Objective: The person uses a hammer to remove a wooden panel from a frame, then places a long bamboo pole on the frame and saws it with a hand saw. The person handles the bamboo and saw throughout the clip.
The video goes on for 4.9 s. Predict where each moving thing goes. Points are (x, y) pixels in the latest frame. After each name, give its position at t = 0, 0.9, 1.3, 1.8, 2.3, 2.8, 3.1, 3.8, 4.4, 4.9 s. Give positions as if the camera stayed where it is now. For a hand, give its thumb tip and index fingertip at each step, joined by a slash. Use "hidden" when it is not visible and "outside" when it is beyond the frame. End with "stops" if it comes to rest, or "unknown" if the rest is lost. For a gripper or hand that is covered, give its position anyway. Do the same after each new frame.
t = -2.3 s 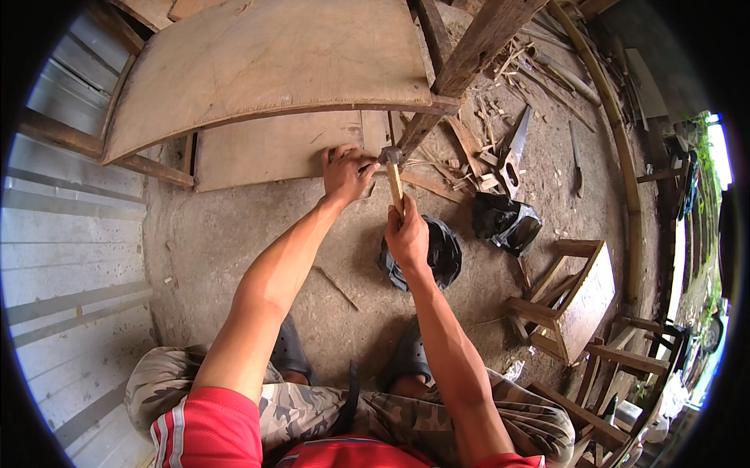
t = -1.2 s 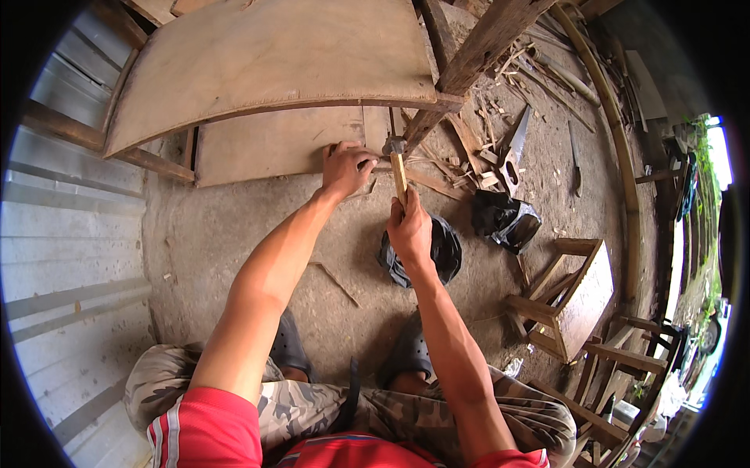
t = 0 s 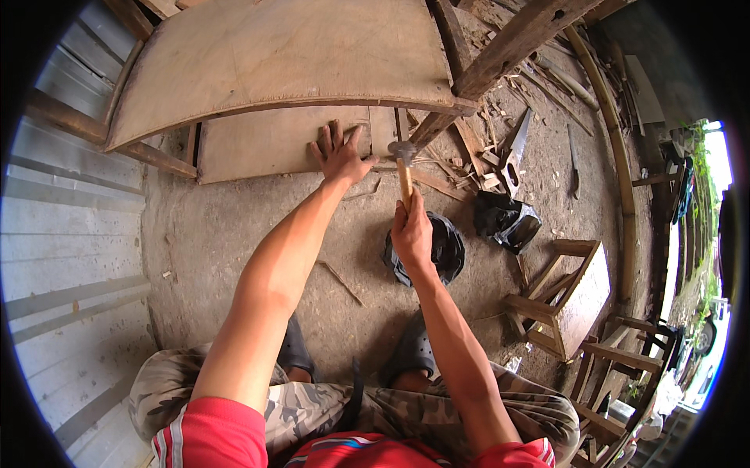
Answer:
right hand: (401, 203)/(412, 189) (390, 209)/(403, 194) (392, 211)/(403, 196) (398, 203)/(412, 189) (397, 203)/(406, 197) (395, 206)/(405, 198) (393, 206)/(402, 205) stops

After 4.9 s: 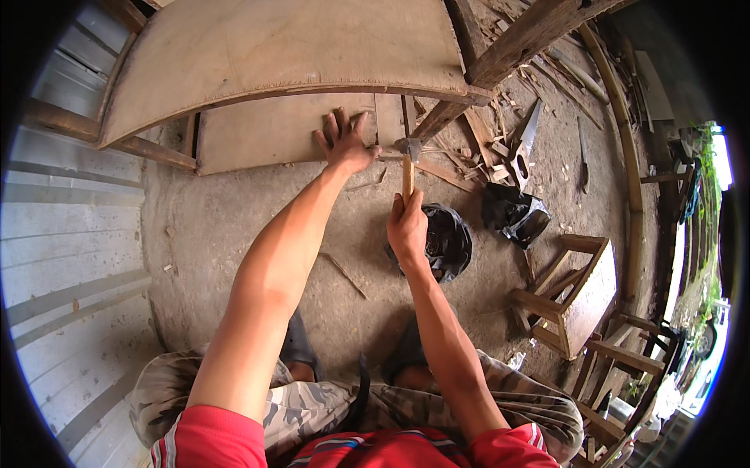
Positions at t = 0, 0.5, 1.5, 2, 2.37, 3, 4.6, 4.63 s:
wooden-handled claw hammer: (408, 173) (408, 174) (403, 159) (401, 166) (444, 219) (404, 159) (394, 220) (395, 220)
left hand: (379, 150)/(362, 112) (377, 150)/(359, 112) (370, 153)/(358, 111) (366, 151)/(358, 109) (376, 171)/(380, 142) (346, 172)/(339, 132) (348, 147)/(344, 162) (351, 145)/(348, 161)
right hand: (397, 197)/(407, 196) (398, 200)/(408, 199) (400, 186)/(410, 186) (397, 192)/(409, 195) (469, 236)/(466, 223) (404, 186)/(414, 188) (404, 240)/(419, 234) (407, 242)/(422, 235)

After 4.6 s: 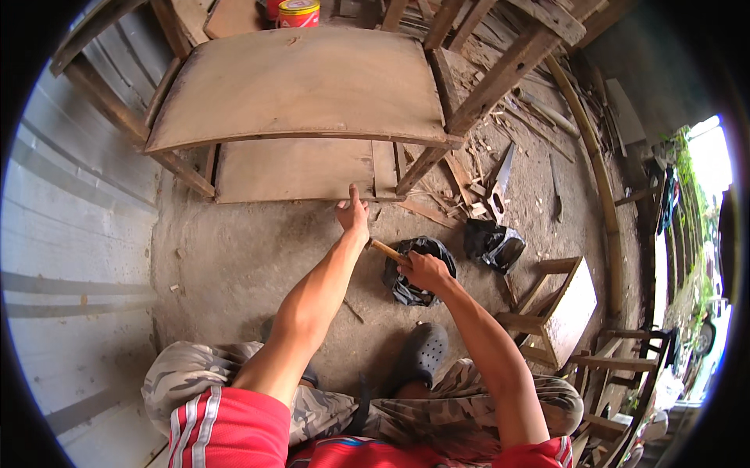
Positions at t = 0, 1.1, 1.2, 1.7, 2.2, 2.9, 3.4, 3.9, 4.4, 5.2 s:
wooden-handled claw hammer: (389, 252) (393, 253) (392, 249) (400, 244) (405, 242) (410, 226) (479, 261) (487, 252) (518, 225) (561, 184)
black plastic bag of nails: (420, 274) (420, 274) (420, 274) (420, 274) (420, 274) (420, 274) (420, 274) (417, 269) (436, 268) (537, 212)
crumpled black plastic bag: (493, 245) (493, 245) (493, 245) (493, 245) (493, 245) (493, 245) (493, 245) (493, 245) (496, 239) (548, 202)
left hand: (351, 186)/(347, 201) (365, 184)/(341, 163) (353, 173)/(330, 150) (347, 175)/(326, 154) (348, 195)/(323, 164) (408, 201)/(381, 207) (398, 275)/(360, 270) (411, 265)/(373, 256) (417, 264)/(399, 264) (512, 238)/(494, 243)
right hand: (400, 270)/(413, 265) (433, 262)/(427, 252) (428, 259)/(421, 251) (415, 247)/(410, 239) (405, 244)/(408, 230) (408, 247)/(416, 239) (458, 289)/(465, 283) (471, 278)/(497, 245) (481, 255)/(482, 223) (564, 216)/(561, 222)

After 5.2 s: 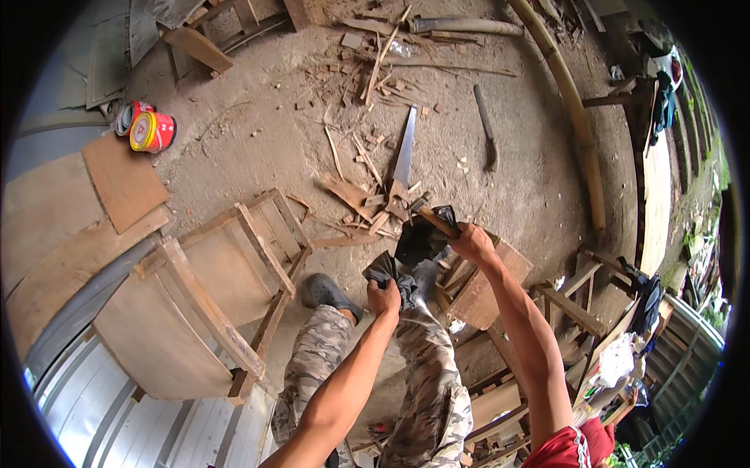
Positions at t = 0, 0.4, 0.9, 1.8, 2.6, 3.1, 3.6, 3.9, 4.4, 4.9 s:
wooden-handled claw hammer: (435, 219) (467, 172) (481, 175) stops
wooden shelf frame with plywood panels: (205, 292) (205, 292) (205, 292) (205, 292) (201, 299) (180, 243) (169, 236) (177, 249) (195, 246) (228, 207)
black plastic bag of nails: (390, 278) (441, 209) (463, 193) hidden (463, 188) stops
crumpled black plastic bag: (424, 236) (459, 171) (488, 172) stops
left hand: (390, 278)/(382, 276) (440, 212)/(429, 213) (468, 197)/(454, 195) (278, 382)/(289, 359) (180, 374)/(199, 358) (152, 313)/(169, 305) (126, 290)/(119, 296) (160, 297)/(125, 303) (165, 323)/(135, 325) (204, 295)/(180, 295)
right hand: (451, 238)/(456, 234) (480, 188)/(483, 187) (492, 193)/(496, 186) (315, 182)/(321, 175) (188, 293)/(213, 240) (194, 287)/(234, 242) (175, 312)/(195, 289) (188, 341)/(193, 318) (218, 260)/(230, 236) (246, 233)/(253, 213)

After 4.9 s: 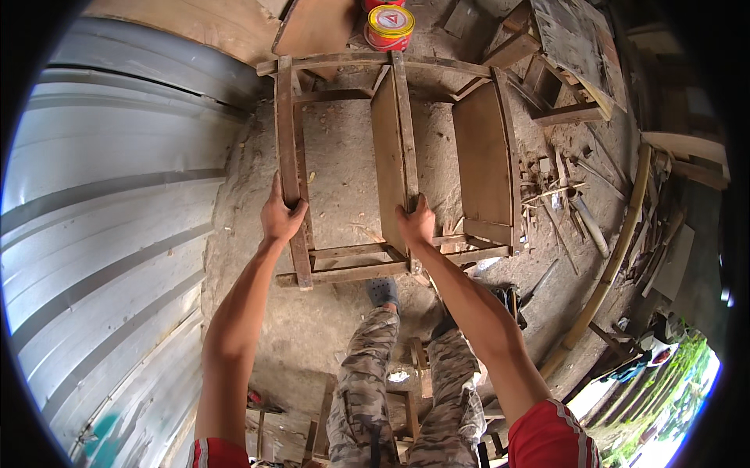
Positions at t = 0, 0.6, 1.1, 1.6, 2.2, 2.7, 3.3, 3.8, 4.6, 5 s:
left hand: (301, 202)/(274, 173) (288, 188)/(277, 170) (385, 193)/(362, 186) (381, 207)/(367, 195) (379, 197)/(360, 188) (401, 279)/(382, 253) (517, 335)/(505, 342) (565, 317)/(556, 317) (574, 293)/(569, 297) (562, 295)/(553, 298)
right hand: (398, 207)/(413, 200) (370, 209)/(388, 196) (465, 214)/(478, 208) (469, 237)/(473, 230) (452, 234)/(462, 230) (448, 284)/(456, 280) (511, 331)/(501, 331) (548, 332)/(535, 332) (575, 295)/(569, 295) (580, 294)/(581, 294)

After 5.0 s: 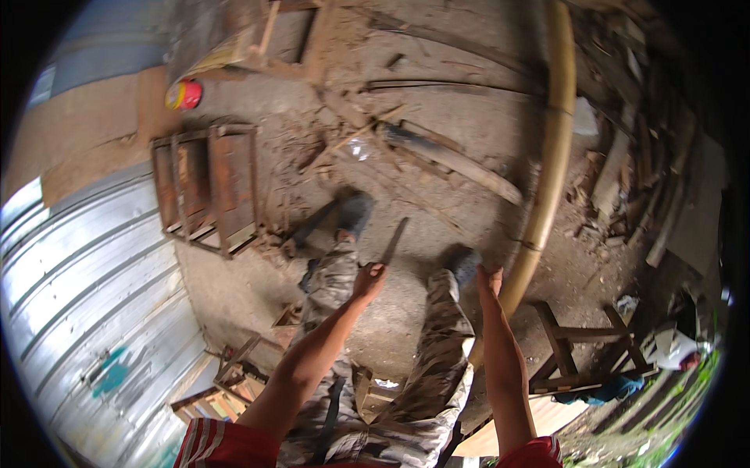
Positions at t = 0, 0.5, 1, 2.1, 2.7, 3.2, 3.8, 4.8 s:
long bamboo pole: (553, 175) (540, 205) (521, 186) (205, 158) (219, 183) (267, 193) (286, 213) (269, 210)
left hand: (383, 267)/(381, 271) (453, 288)/(447, 287) (454, 280)/(443, 276) (188, 168)/(212, 164) (167, 185)/(187, 178) (187, 187)/(205, 183) (199, 203)/(215, 204) (222, 194)/(235, 197)
right hand: (476, 264)/(491, 263) (516, 246)/(543, 239) (494, 261)/(523, 244) (269, 212)/(261, 150) (337, 198)/(312, 154) (344, 228)/(364, 185) (386, 252)/(400, 199) (411, 235)/(412, 205)

